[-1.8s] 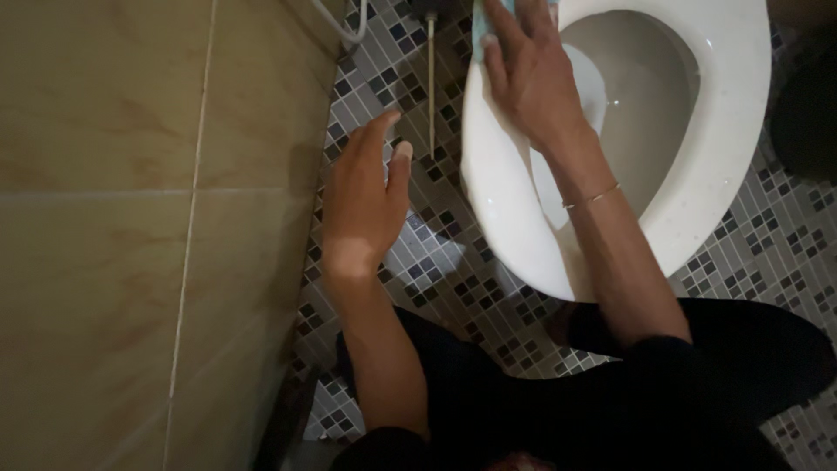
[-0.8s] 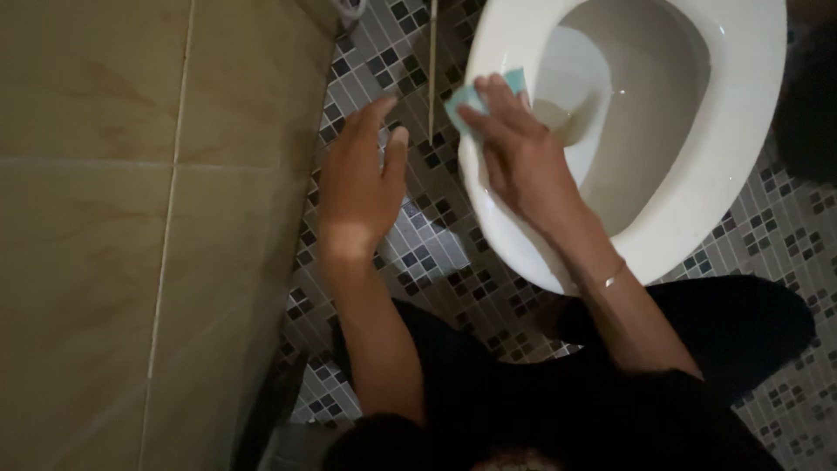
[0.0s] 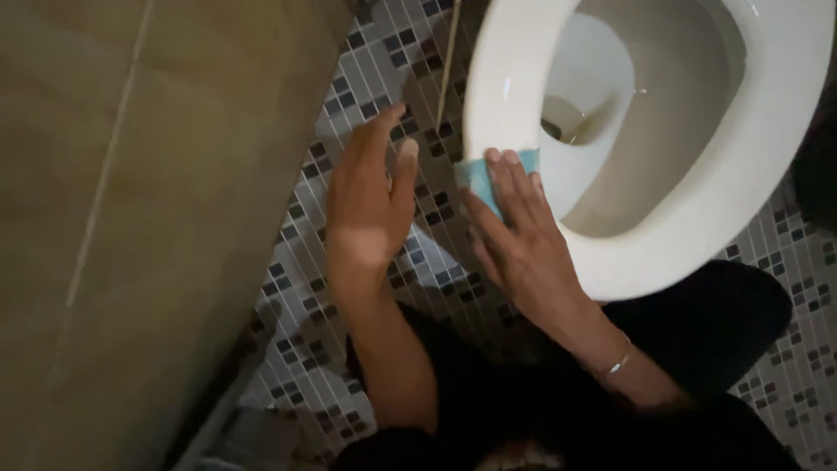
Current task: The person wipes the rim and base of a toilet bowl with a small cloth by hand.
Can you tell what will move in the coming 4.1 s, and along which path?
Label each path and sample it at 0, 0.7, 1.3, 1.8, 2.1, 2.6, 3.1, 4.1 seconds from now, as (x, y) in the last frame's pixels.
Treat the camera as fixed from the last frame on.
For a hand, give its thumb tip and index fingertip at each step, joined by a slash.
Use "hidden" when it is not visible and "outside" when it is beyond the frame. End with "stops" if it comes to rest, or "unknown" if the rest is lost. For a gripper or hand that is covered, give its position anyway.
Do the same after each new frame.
small teal cleaning cloth: (498, 184) (505, 189) (527, 178) (521, 166) (506, 164) (520, 157) (513, 144) (498, 167)
left hand: (409, 141)/(397, 107) (471, 168)/(467, 134) (521, 186)/(510, 158) (558, 176)/(505, 143) (492, 198)/(499, 144) (514, 168)/(534, 141) (488, 151)/(535, 119) (539, 187)/(533, 178)
right hand: (476, 237)/(463, 188) (510, 205)/(508, 184) (553, 230)/(532, 204) (640, 205)/(620, 174) (633, 206)/(614, 178) (629, 201)/(614, 172) stops

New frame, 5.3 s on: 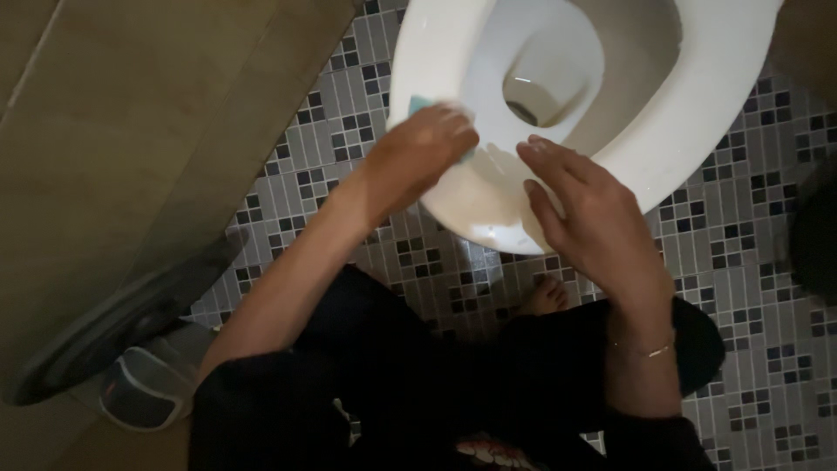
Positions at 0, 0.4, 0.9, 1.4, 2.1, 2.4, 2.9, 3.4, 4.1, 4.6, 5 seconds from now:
small teal cleaning cloth: (438, 128) (444, 129) (451, 127) (439, 134) (457, 207) (457, 199) (447, 181) (444, 154) (446, 130) (448, 103) (436, 121)
left hand: (459, 142)/(470, 143) (454, 145)/(475, 140) (465, 159)/(478, 146) (450, 145)/(477, 139) (485, 211)/(493, 187) (466, 202)/(489, 184) (463, 191)/(471, 162) (443, 172)/(442, 129) (450, 150)/(444, 105) (429, 142)/(446, 81) (415, 146)/(454, 101)
right hand: (528, 186)/(520, 147) (526, 183)/(519, 146) (527, 184)/(519, 145) (523, 183)/(514, 147) (515, 182)/(509, 145) (517, 180)/(510, 143) (518, 179)/(510, 143) (516, 185)/(508, 152) stops

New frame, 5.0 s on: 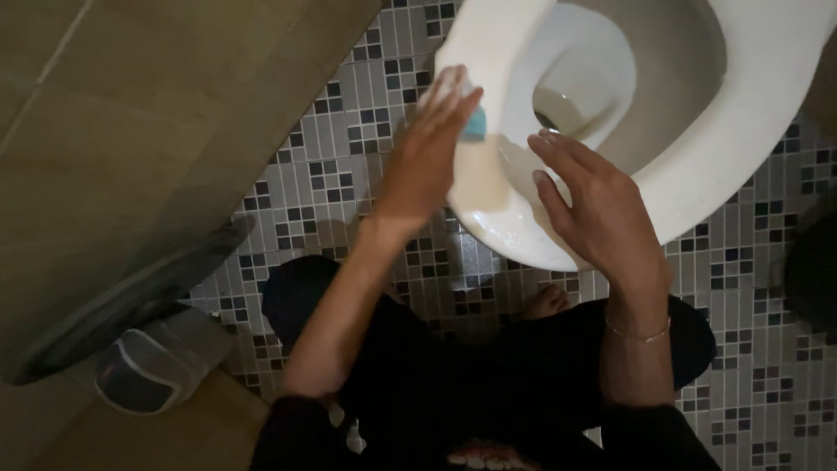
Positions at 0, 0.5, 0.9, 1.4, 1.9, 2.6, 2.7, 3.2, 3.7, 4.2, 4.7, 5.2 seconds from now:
small teal cleaning cloth: (459, 110) (453, 75) (456, 61) (456, 129) (450, 133) (466, 168) (464, 172) (464, 169) (496, 197) (465, 153) (460, 133) (453, 108)
left hand: (436, 133)/(480, 91) (489, 88)/(487, 67) (475, 73)/(500, 49) (465, 151)/(495, 136) (469, 150)/(487, 136) (479, 184)/(503, 163) (482, 183)/(500, 163) (472, 183)/(501, 147) (512, 208)/(522, 177) (479, 173)/(491, 146) (457, 152)/(446, 98) (449, 125)/(442, 76)
right hand: (536, 175)/(531, 141) (536, 176)/(530, 139) (537, 179)/(532, 140) (539, 175)/(535, 139) (544, 174)/(541, 140) (560, 170)/(562, 134) (560, 172)/(562, 135) (559, 171)/(561, 134) (552, 170)/(552, 132) (556, 170)/(553, 135) (531, 172)/(524, 137) (501, 174)/(501, 131)

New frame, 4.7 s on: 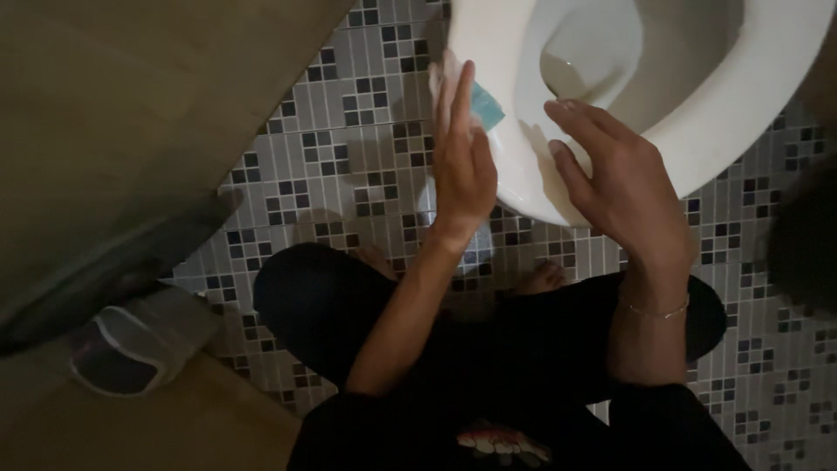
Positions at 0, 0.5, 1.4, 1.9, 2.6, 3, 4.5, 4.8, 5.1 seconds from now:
small teal cleaning cloth: (476, 105) (470, 77) (491, 53) (483, 46) (485, 131) (487, 137) (532, 176) (533, 184) (531, 186)
left hand: (472, 125)/(464, 66) (465, 96)/(460, 42) (483, 69)/(492, 14) (476, 48)/(505, 7) (481, 159)/(524, 136) (494, 159)/(519, 129) (545, 210)/(564, 147) (513, 206)/(562, 151) (516, 229)/(560, 155)
right hand: (554, 145)/(548, 107) (522, 146)/(524, 100) (518, 147)/(524, 104) (536, 144)/(542, 105) (582, 144)/(592, 106) (585, 149)/(597, 110) (614, 175)/(629, 132) (624, 181)/(638, 138) (631, 172)/(647, 132)

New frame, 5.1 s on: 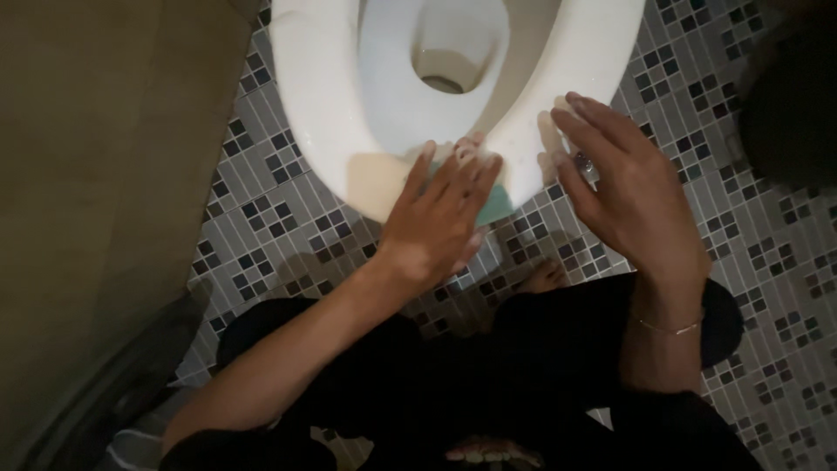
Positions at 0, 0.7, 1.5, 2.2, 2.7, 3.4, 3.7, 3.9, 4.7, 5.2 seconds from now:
small teal cleaning cloth: (476, 195) (481, 198) (470, 187) (451, 209) (487, 197) (487, 208) (507, 183) (502, 186) (502, 201) (475, 214)
left hand: (479, 238)/(491, 158) (506, 229)/(499, 155) (473, 195)/(500, 164) (354, 123)/(373, 83) (346, 126)/(363, 90) (354, 127)/(368, 94) stops
right hand: (559, 157)/(558, 114) (559, 150)/(557, 108) (550, 133)/(549, 90) (424, 230)/(456, 181) (478, 210)/(461, 188) (492, 211)/(472, 194) (507, 186)/(489, 173) (478, 190)/(491, 172) (515, 223)/(485, 204) (487, 218)/(455, 207)

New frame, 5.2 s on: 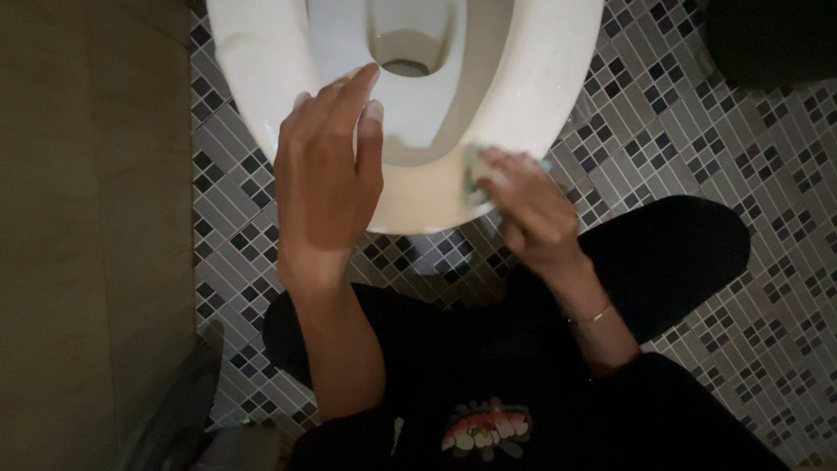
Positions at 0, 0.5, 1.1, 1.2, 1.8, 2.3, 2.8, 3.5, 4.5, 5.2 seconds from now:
small teal cleaning cloth: (497, 174) (509, 134) (503, 139) (501, 156) (505, 130) (527, 114) (531, 112) (503, 129) (499, 124) (494, 144)
left hand: (368, 106)/(372, 67) (370, 107)/(372, 71) (372, 114)/(374, 77) (371, 113)/(373, 76) (371, 116)/(375, 81) (369, 119)/(371, 85) (372, 120)/(371, 89) (375, 122)/(374, 90) (366, 120)/(368, 86) (363, 118)/(367, 83)
right hand: (510, 175)/(475, 172) (513, 160)/(490, 124) (504, 166)/(486, 125) (496, 178)/(476, 147) (508, 161)/(491, 122) (523, 144)/(549, 88) (525, 131)/(523, 104) (480, 148)/(459, 122) (483, 142)/(463, 112) (472, 173)/(457, 129)

